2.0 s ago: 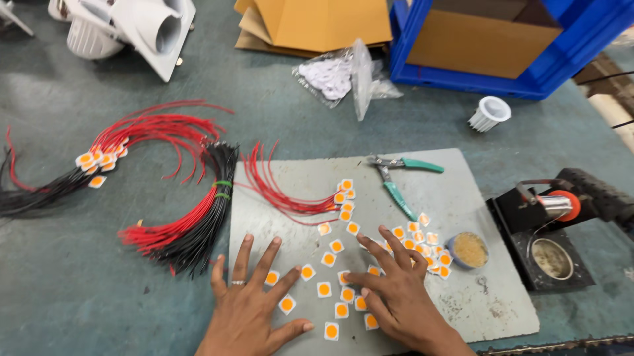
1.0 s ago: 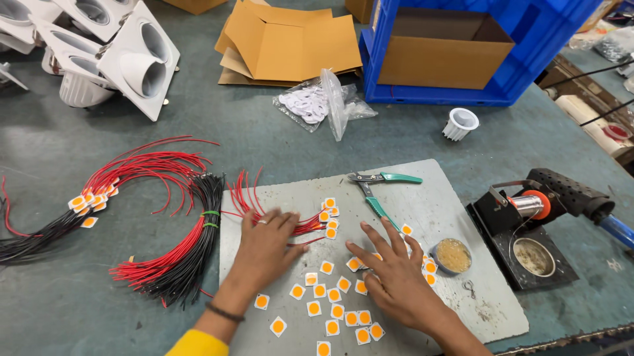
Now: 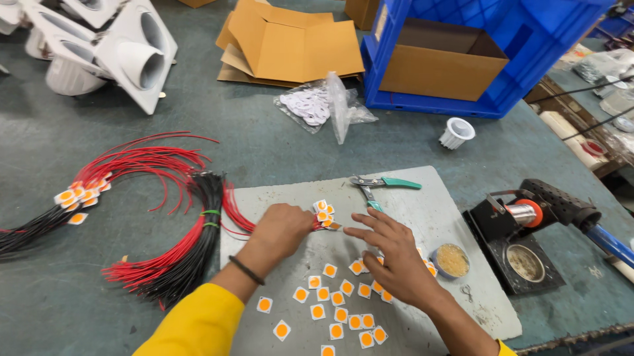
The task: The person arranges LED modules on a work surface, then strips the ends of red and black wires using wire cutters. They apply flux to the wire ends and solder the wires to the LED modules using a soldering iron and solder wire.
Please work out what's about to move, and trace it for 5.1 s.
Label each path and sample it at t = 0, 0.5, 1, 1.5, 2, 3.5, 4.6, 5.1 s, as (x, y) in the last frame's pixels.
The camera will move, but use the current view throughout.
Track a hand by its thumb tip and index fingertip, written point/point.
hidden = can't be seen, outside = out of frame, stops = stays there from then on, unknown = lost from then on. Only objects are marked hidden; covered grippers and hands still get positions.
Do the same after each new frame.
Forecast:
pile of loose white and orange LED modules: (352, 289) (369, 298) (361, 299) (364, 292) (364, 293) (365, 291) (361, 286) (360, 287)
left hand: (300, 227)/(302, 226) (353, 296)/(364, 271) (334, 299)/(335, 271) (352, 311)/(348, 266) (361, 316)/(354, 269) (366, 327)/(369, 265) (375, 324)/(373, 265) (374, 333)/(367, 283)
right hand: (368, 258)/(348, 233) (415, 294)/(399, 271) (390, 305)/(370, 262) (387, 309)/(365, 272) (390, 308)/(368, 273) (409, 308)/(395, 258) (389, 283)/(375, 236) (395, 285)/(386, 235)

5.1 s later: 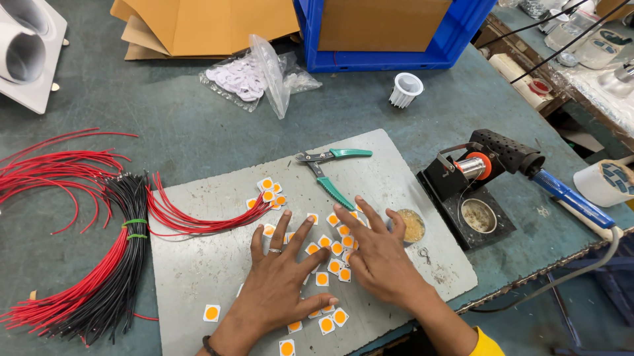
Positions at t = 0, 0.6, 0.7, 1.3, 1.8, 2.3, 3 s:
pile of loose white and orange LED modules: (319, 261) (318, 264) (316, 264) (312, 265) stops
left hand: (338, 304)/(326, 255) (338, 311)/(331, 254) (346, 331)/(335, 269) (347, 340)/(328, 276) outside/(334, 313) (309, 340)/(315, 313) (370, 336)/(351, 280)
right hand: (354, 253)/(338, 205) (375, 316)/(350, 276) (380, 327)/(352, 284) (378, 334)/(357, 291) (379, 329)/(365, 288) (384, 323)/(367, 283) (389, 340)/(363, 296)

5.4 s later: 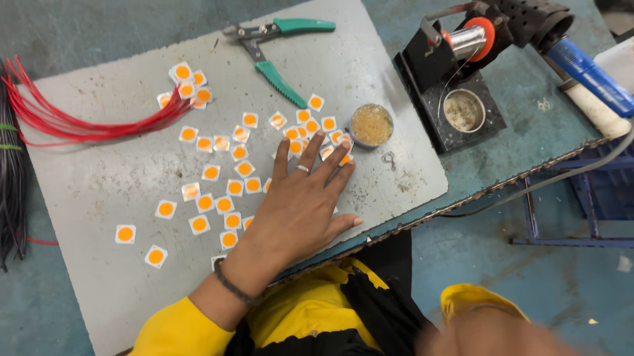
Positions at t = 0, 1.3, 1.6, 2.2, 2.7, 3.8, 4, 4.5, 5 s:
left hand: (360, 223)/(349, 163) (342, 250)/(331, 192) (342, 253)/(324, 190) (330, 243)/(315, 187) (331, 232)/(311, 179) (307, 254)/(283, 200) (315, 241)/(297, 186) (312, 219)/(282, 159) (293, 213)/(265, 156)

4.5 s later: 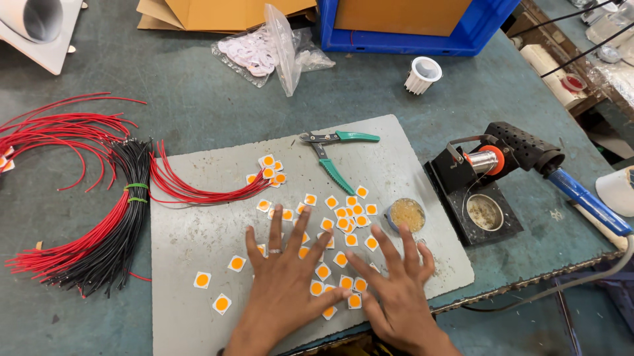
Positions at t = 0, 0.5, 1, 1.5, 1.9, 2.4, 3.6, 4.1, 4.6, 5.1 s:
left hand: (351, 295)/(329, 236) (333, 286)/(314, 232) (344, 302)/(328, 242) (343, 306)/(323, 248) (343, 306)/(323, 247) (337, 304)/(315, 250) (358, 286)/(354, 230) (358, 270)/(356, 216) (346, 300)/(345, 242) (347, 299)/(342, 238)
right hand: (365, 293)/(347, 258) (360, 276)/(343, 249) (354, 279)/(336, 242) (354, 277)/(338, 240) (352, 277)/(336, 243) (360, 277)/(338, 248) (380, 232)/(368, 208) (382, 262)/(369, 227) (378, 262)/(362, 228) (376, 272)/(358, 243)

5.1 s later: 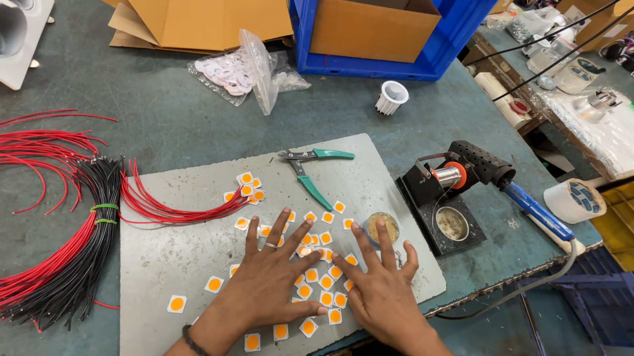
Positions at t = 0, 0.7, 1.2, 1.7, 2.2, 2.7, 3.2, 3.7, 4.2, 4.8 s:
pile of loose white and orange LED modules: (295, 269) (293, 267) (294, 267) (291, 266) (291, 265) (290, 265) (289, 266) (290, 265) (288, 265) (280, 269)
left hand: (327, 315)/(321, 254) (323, 313)/(310, 243) (317, 280)/(307, 225) (307, 317)/(294, 258) (316, 328)/(297, 264) (310, 324)/(291, 263) (310, 329)/(293, 274) (321, 329)/(306, 269) (310, 309)/(289, 251) (291, 332)/(262, 276)
right hand: (354, 286)/(336, 258) (351, 274)/(335, 241) (336, 269)/(320, 242) (333, 280)/(314, 255) (334, 281)/(314, 253) (333, 286)/(310, 256) (328, 288)/(302, 256) (332, 287)/(309, 257) (332, 279)/(313, 244) (304, 306)/(276, 270)

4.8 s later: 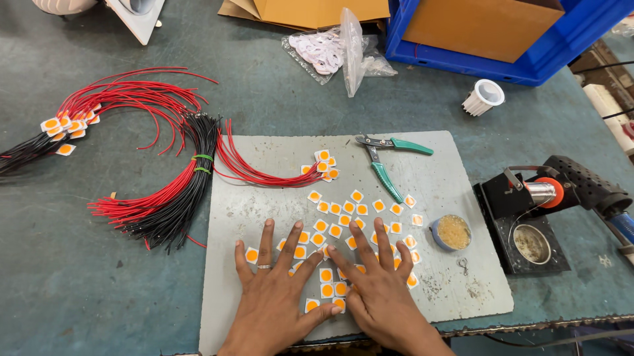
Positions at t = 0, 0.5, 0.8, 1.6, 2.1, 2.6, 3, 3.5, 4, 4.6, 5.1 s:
banded bundle of red and black wires: (184, 188) (184, 188) (184, 188) (184, 188) (184, 188) (184, 188) (180, 192) (99, 212) (97, 223) (174, 349) outside
left hand: (340, 311)/(321, 252) (343, 312)/(326, 249) (318, 305)/(299, 230) (347, 308)/(343, 242) (349, 270)/(347, 213) (337, 246)/(335, 194) (210, 183)/(182, 167) (133, 218)/(103, 202) (145, 212)/(116, 206) (163, 339)/(184, 309) (172, 351)/(178, 321)
right hand: (354, 290)/(334, 250) (373, 286)/(352, 249) (431, 249)/(421, 201) (396, 253)/(387, 213) (395, 245)/(397, 197) (370, 218)/(356, 189) (385, 240)/(364, 207) (396, 280)/(374, 250) (349, 322)/(323, 301) (218, 318)/(207, 302) (187, 349)/(180, 326)

